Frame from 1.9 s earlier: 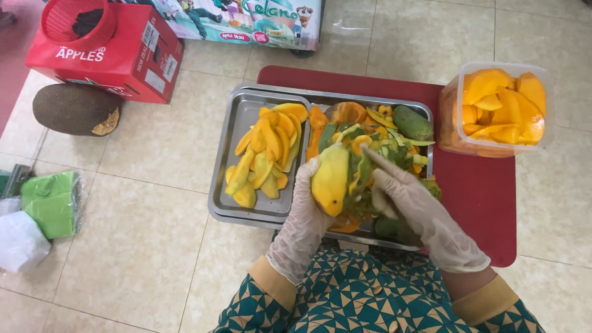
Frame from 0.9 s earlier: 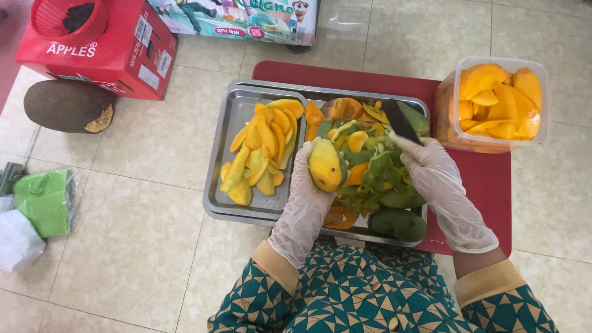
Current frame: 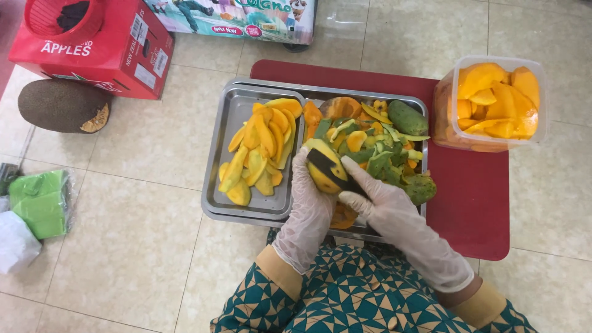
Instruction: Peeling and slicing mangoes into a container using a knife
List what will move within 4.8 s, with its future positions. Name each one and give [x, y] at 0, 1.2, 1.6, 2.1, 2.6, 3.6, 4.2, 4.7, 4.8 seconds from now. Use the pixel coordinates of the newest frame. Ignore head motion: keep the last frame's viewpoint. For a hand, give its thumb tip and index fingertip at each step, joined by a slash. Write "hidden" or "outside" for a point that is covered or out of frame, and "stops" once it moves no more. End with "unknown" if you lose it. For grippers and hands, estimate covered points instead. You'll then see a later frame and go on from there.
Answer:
partly peeled mango: [325, 166] [328, 176] [330, 181] [328, 183] [318, 173] [321, 169] [315, 168] [312, 171] [324, 176]
dark-bladed knife: [346, 183] [353, 178] [356, 165] [367, 175] [370, 187] [342, 196] [350, 195] [353, 194] [354, 186]
left hand: [305, 148]/[316, 148] [309, 156]/[320, 149] [315, 158]/[329, 153] [309, 162]/[321, 159] [296, 152]/[308, 149] [302, 155]/[318, 156] [297, 150]/[309, 148] [297, 147]/[306, 143] [309, 152]/[319, 148]
right hand: [343, 196]/[345, 159] [353, 193]/[348, 158] [355, 177]/[351, 151] [384, 148]/[374, 186] [379, 165]/[351, 188] [334, 208]/[339, 159] [337, 207]/[343, 158] [345, 204]/[345, 162] [346, 199]/[346, 159]

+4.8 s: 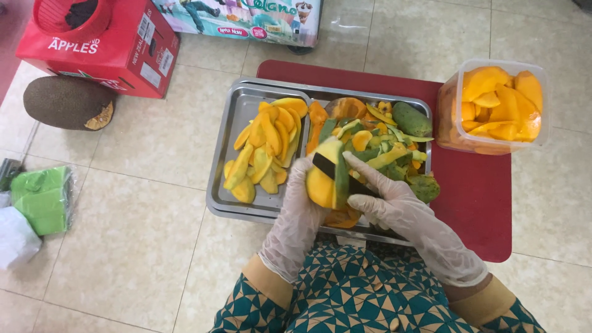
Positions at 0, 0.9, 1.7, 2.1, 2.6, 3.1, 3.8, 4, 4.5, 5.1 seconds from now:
partly peeled mango: [327, 175] [334, 186] [329, 184] [331, 171] [330, 175] [338, 174] [332, 182] [336, 188] [344, 195] [328, 184]
dark-bladed knife: [356, 186] [363, 166] [421, 138] [367, 214] [355, 207] [351, 189] [363, 192] [363, 186] [366, 164] [380, 189]
left hand: [313, 151]/[322, 147] [322, 162]/[338, 159] [315, 174]/[323, 157] [320, 152]/[332, 152] [318, 144]/[326, 147] [322, 150]/[328, 149] [324, 160]/[328, 154] [328, 161]/[331, 158] [341, 172]/[345, 166] [324, 160]/[333, 164]
right hand: [349, 198]/[349, 159] [358, 179]/[358, 143] [425, 164]/[428, 120] [370, 232]/[360, 170] [346, 223]/[348, 173] [337, 204]/[344, 156] [358, 203]/[359, 160] [359, 198]/[360, 158] [367, 177]/[357, 153] [381, 170]/[361, 174]

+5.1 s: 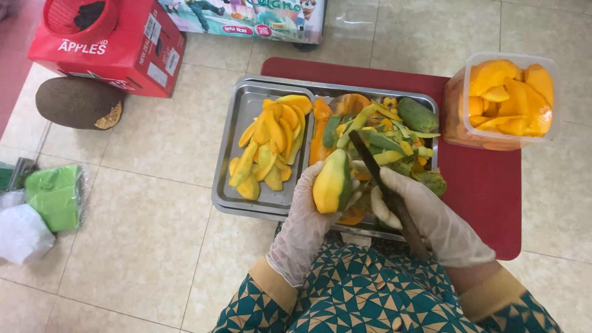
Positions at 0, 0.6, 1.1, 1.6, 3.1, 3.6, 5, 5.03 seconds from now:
partly peeled mango: [332, 182] [333, 178] [333, 176] [328, 178] [342, 196] [338, 195] [325, 181] [325, 182]
dark-bladed knife: [384, 187] [354, 211] [349, 204] [354, 194] [379, 184] [380, 196] [347, 213] [347, 214]
left hand: [327, 158]/[336, 162] [320, 163]/[339, 162] [322, 157]/[340, 158] [319, 161]/[329, 158] [336, 172]/[352, 166] [335, 174]/[350, 172] [315, 162]/[332, 163] [316, 163]/[333, 164]
right hand: [384, 167]/[365, 172] [349, 220]/[351, 175] [343, 219]/[347, 167] [342, 209]/[342, 158] [373, 188]/[361, 154] [364, 180]/[355, 158] [330, 226]/[333, 173] [332, 226]/[335, 173]

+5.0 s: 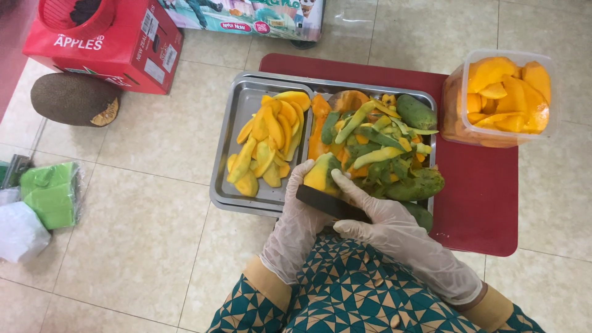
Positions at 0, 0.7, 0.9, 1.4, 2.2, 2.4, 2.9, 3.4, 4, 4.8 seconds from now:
partly peeled mango: [322, 179] [325, 180] [319, 181] [323, 186] [330, 192] [330, 204] [325, 187] [331, 190] [330, 186] [327, 185]
dark-bladed knife: [344, 210] [339, 201] [346, 199] [356, 197] [369, 192] [369, 186] [398, 190] [363, 197] [376, 191] [360, 206]
left hand: [313, 159]/[331, 161] [312, 166]/[322, 160] [309, 166]/[314, 157] [310, 169]/[317, 162] [322, 177]/[333, 169] [324, 179]/[340, 175] [314, 168]/[338, 161] [327, 172]/[329, 162] [321, 169]/[335, 156] [318, 163]/[323, 153]
right hand: [329, 221]/[332, 169] [324, 212]/[333, 167] [334, 214]/[341, 166] [349, 209]/[348, 168] [354, 177]/[343, 155] [355, 176]/[342, 157] [408, 160]/[379, 183] [360, 209]/[364, 164] [376, 203]/[373, 168] [352, 216]/[353, 170]

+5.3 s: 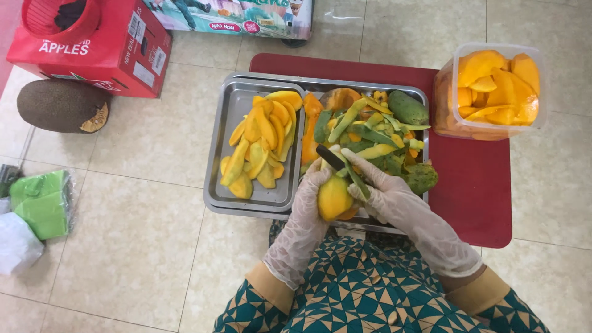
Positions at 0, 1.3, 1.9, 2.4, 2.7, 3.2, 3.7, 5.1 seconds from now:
partly peeled mango: [336, 193] [324, 176] [328, 174] [339, 188] [332, 177] [332, 188] [330, 199] [328, 177]
dark-bladed knife: [354, 174] [352, 184] [359, 182] [359, 160] [380, 180] [362, 176] [379, 157] [355, 204]
left hand: [326, 171]/[326, 153] [314, 159]/[317, 150] [321, 154]/[324, 147] [331, 166]/[330, 156] [324, 153]/[335, 147] [327, 168]/[337, 162] [328, 182]/[344, 175] [316, 152]/[323, 143]
right hand: [348, 185]/[347, 153] [345, 192]/[346, 153] [361, 190]/[356, 153] [355, 166]/[351, 144] [380, 181]/[365, 157] [360, 183]/[355, 152] [379, 173]/[370, 145] [354, 219]/[346, 165]

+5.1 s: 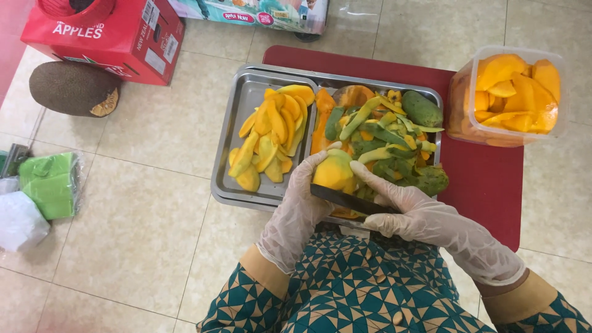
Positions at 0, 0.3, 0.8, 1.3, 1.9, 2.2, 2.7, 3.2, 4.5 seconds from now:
partly peeled mango: [334, 176] [334, 179] [336, 187] [332, 192] [330, 194] [342, 231] [320, 204] [305, 211] [326, 209]
dark-bladed knife: [361, 205] [359, 205] [357, 201] [353, 193] [349, 190] [358, 186] [344, 184] [556, 173] [520, 167]
yellow-green mango slice: hidden hidden [338, 179] [336, 184] [332, 188] [360, 178] [456, 180] [456, 180] [480, 183]
left hand: [323, 151]/[331, 142] [328, 151]/[337, 143] [321, 163]/[332, 151] [317, 166]/[331, 152] [319, 172]/[336, 163] [325, 186]/[349, 184] [318, 199]/[315, 185] [307, 215]/[299, 179] [324, 214]/[317, 173]
right hand: [359, 220]/[354, 165] [355, 220]/[351, 165] [358, 218]/[346, 168] [350, 213]/[339, 165] [349, 212]/[336, 165] [356, 194]/[345, 163] [334, 189]/[332, 162] [516, 176]/[531, 153] [484, 174]/[512, 174]

